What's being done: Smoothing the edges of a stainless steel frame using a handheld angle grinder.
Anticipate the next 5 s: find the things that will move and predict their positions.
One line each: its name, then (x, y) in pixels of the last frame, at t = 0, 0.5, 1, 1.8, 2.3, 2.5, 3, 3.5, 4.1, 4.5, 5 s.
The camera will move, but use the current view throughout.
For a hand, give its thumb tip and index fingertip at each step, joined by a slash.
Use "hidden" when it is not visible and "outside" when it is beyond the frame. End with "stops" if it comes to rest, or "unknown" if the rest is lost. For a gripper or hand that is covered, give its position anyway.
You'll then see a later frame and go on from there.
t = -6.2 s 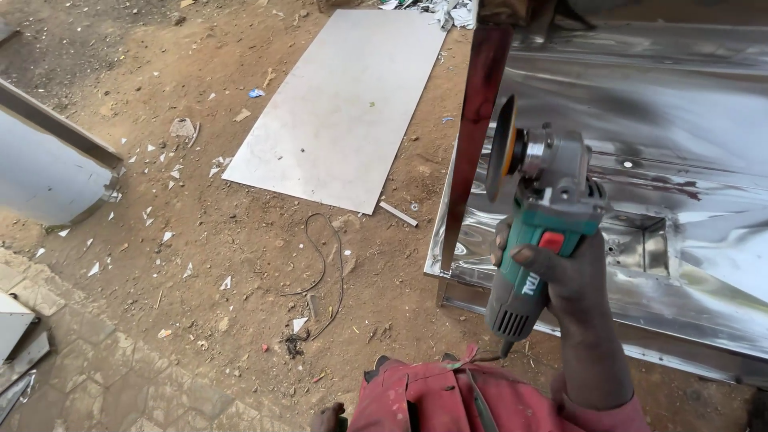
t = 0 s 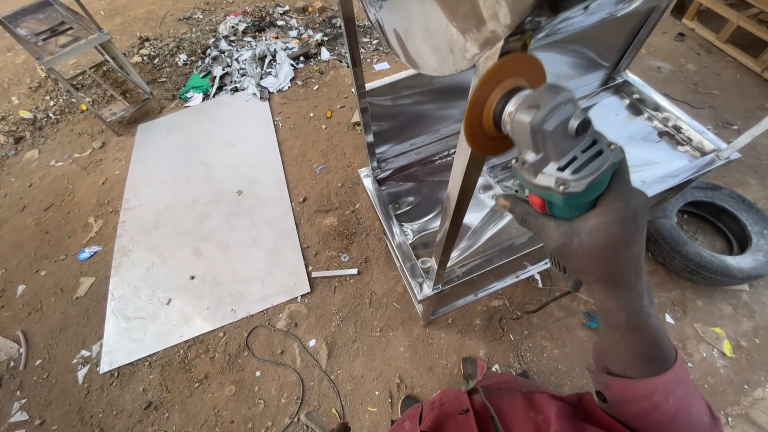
green and grey angle grinder: (562, 166) (565, 150) (571, 203) (518, 260) (463, 235) (428, 247) (410, 254) (436, 219) (441, 214) (441, 205) (442, 216)
green polishing compound block: hidden hidden hidden hidden (262, 303) (286, 253) (319, 245) (378, 228) (381, 231) (378, 225) (371, 243)
right hand: (508, 207)/(582, 145) (499, 179)/(582, 131) (511, 244)/(567, 195) (463, 286)/(491, 279) (407, 225)/(461, 228) (385, 231)/(433, 235) (375, 256)/(410, 255) (401, 189)/(449, 226) (412, 171)/(451, 214) (403, 163)/(449, 201) (405, 178)/(444, 224)

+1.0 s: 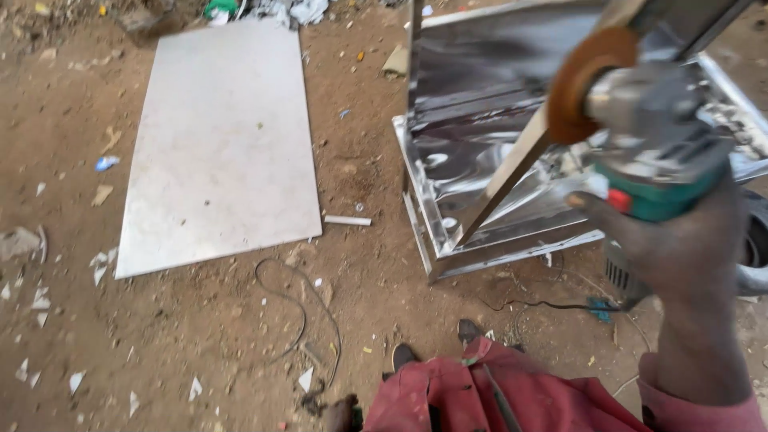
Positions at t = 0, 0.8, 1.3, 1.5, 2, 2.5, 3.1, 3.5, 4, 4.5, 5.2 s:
green and grey angle grinder: (654, 162) (570, 218) (530, 178) (490, 184) (459, 195) (492, 163) (508, 154) (510, 143) (509, 155) (504, 151) (486, 111)
green polishing compound block: hidden hidden (277, 234) (309, 187) (348, 180) (423, 167) (429, 168) (427, 161) (417, 178) (421, 169) (414, 118)
left hand: (358, 412)/(358, 401) (330, 317)/(332, 311) (289, 223)/(288, 230) (324, 183)/(320, 193) (363, 194)/(397, 202) (414, 185)/(423, 174) (410, 173)/(450, 185) (404, 167)/(444, 181) (390, 179)/(432, 203) (399, 174)/(438, 192) (416, 137)/(425, 130)
right hand: (572, 198)/(649, 153) (505, 237)/(537, 234) (464, 162)/(527, 172) (441, 165)/(496, 174) (418, 193)/(455, 197) (458, 126)/(506, 171) (480, 105)/(527, 151) (472, 94)/(526, 136) (470, 111)/(515, 161) (464, 111)/(512, 158) (462, 80)/(487, 91)

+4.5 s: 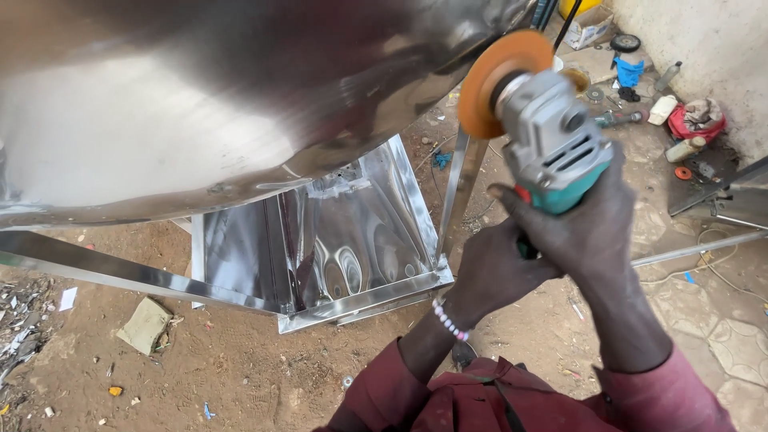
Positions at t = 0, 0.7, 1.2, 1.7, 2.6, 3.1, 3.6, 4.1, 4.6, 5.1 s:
green and grey angle grinder: (554, 156) (499, 171) (552, 141) (525, 171) (511, 179) (481, 211) (470, 265) (480, 308) (456, 319) (446, 317)
green polishing compound block: (526, 247) (461, 255) (482, 261) (467, 290) (453, 311) (443, 304) (478, 279) (517, 252) (560, 221) (513, 79)
left hand: (570, 262)/(538, 233) (502, 249)/(471, 244) (530, 251)/(499, 221) (505, 280)/(498, 266) (486, 292)/(483, 290) (485, 305)/(468, 277) (501, 357)/(490, 312) (514, 377)/(498, 332) (495, 374)/(478, 359) (482, 374)/(466, 342)
right hand: (497, 192)/(576, 146) (460, 192)/(498, 164) (488, 192)/(553, 146) (482, 202)/(556, 169) (471, 212)/(538, 171) (451, 248)/(501, 203) (455, 324)/(471, 259) (506, 284)/(487, 274) (558, 224)/(571, 200) (496, 92)/(536, 42)

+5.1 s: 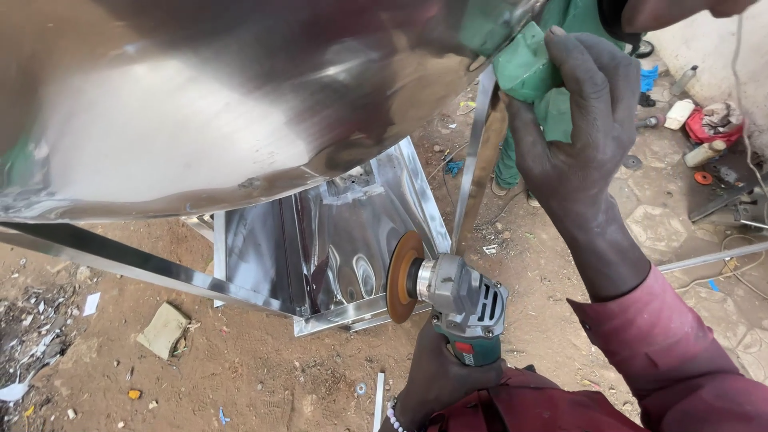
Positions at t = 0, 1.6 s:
green and grey angle grinder: (464, 312) (503, 320)
left hand: (502, 369)/(485, 337) (572, 382)/(556, 377)

